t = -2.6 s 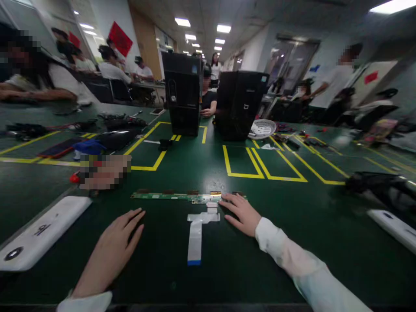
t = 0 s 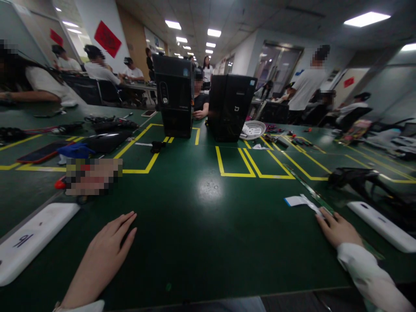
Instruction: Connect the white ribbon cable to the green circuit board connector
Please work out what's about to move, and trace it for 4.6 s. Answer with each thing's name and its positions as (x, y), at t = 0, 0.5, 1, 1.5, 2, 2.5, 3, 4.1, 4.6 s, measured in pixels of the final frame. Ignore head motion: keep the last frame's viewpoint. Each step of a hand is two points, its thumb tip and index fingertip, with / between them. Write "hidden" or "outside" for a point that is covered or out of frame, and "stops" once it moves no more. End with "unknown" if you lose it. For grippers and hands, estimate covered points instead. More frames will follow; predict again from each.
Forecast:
white ribbon cable: (301, 214) (301, 201) (267, 190) (197, 201) (164, 246) stops
long green circuit board: (318, 208) (318, 195) (318, 195) (318, 195) (318, 195) (318, 195) (320, 196) (291, 199) (245, 192)

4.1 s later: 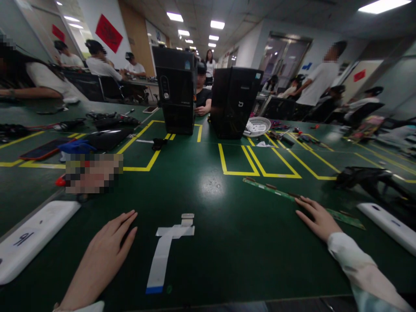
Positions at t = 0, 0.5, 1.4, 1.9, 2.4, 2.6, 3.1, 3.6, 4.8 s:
white ribbon cable: (164, 245) (164, 245) (164, 245) (164, 245) (170, 245) (182, 238) (193, 225) stops
long green circuit board: (297, 199) (249, 192) (191, 193) (191, 192) (186, 194) stops
left hand: (135, 232)/(135, 213) (136, 231)/(137, 213) (137, 231)/(136, 213) (141, 231)/(141, 213) (184, 244)/(196, 225) (197, 240)/(207, 223) (213, 228)/(215, 210) (214, 226)/(214, 207) (193, 215)/(194, 205)
right hand: (297, 212)/(295, 199) (249, 203)/(247, 191) (195, 209)/(197, 189) (224, 207)/(219, 196) (220, 210)/(214, 198) stops

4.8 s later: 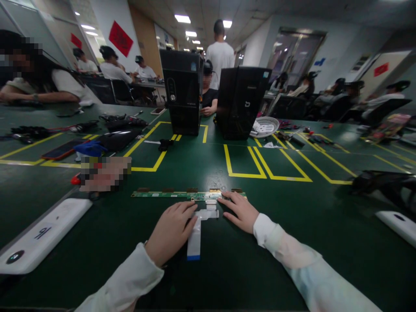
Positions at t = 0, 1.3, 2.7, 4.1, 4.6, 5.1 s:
white ribbon cable: (196, 228) (198, 230) (310, 210) (307, 193) (250, 193) (176, 235)
long green circuit board: (189, 195) (191, 198) (338, 215) (335, 197) stops
left hand: (197, 217)/(198, 206) (145, 230)/(139, 214) stops
right hand: (224, 213)/(218, 200) (216, 227)/(209, 210) (328, 227)/(332, 220) (317, 199)/(321, 198) (263, 197)/(258, 190) (198, 227)/(189, 220)

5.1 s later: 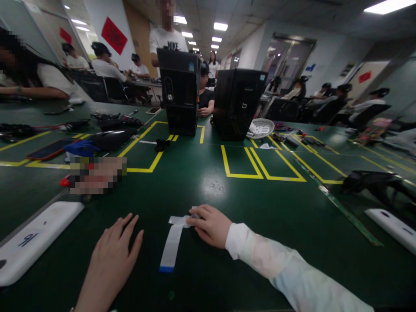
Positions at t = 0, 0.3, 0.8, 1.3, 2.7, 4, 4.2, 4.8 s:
white ribbon cable: (174, 237) (162, 255) stops
long green circuit board: (330, 197) (330, 197) (330, 197) (330, 196) (284, 201) (192, 206) (186, 207) (190, 203)
right hand: (197, 228)/(187, 221) (186, 248)/(175, 238) (239, 191)/(239, 179) (310, 189)/(323, 192) (327, 221)/(331, 213) (241, 212)/(239, 200) (237, 214)/(234, 200) (226, 220)/(221, 207)

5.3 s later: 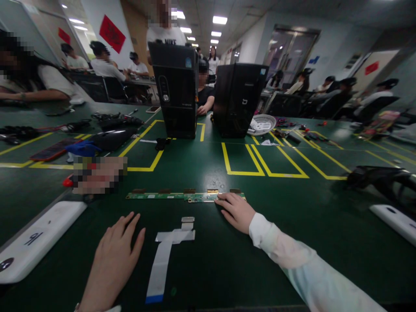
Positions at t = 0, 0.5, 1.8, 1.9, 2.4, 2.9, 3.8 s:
white ribbon cable: (163, 251) (164, 252) (196, 231) stops
left hand: (144, 232)/(138, 215) (179, 248)/(193, 229) (213, 230)/(216, 211) (213, 230)/(216, 212) (213, 231)/(215, 211) (217, 234)/(214, 211) (216, 232)/(215, 210)

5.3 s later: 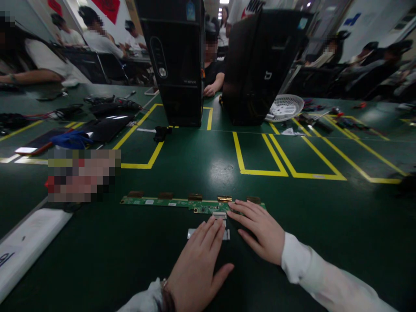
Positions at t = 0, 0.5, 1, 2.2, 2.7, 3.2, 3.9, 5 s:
white ribbon cable: (202, 244) (201, 243) (201, 243) (198, 245) (199, 246) (219, 251) (329, 257) (337, 184)
long green circuit board: (193, 205) (193, 205) (193, 204) (193, 203) (193, 204) (210, 208) (346, 231) (372, 192)
left hand: (231, 266)/(229, 227) (233, 265)/(228, 226) (231, 255)/(228, 225) (117, 262)/(115, 240) (127, 246)/(120, 227) stops
right hand: (241, 230)/(226, 214) (241, 229)/(227, 214) (241, 229)/(227, 214) (238, 226)/(226, 211) (228, 238)/(216, 220) (244, 244)/(233, 227) (371, 281)/(353, 253) (360, 198)/(360, 195)

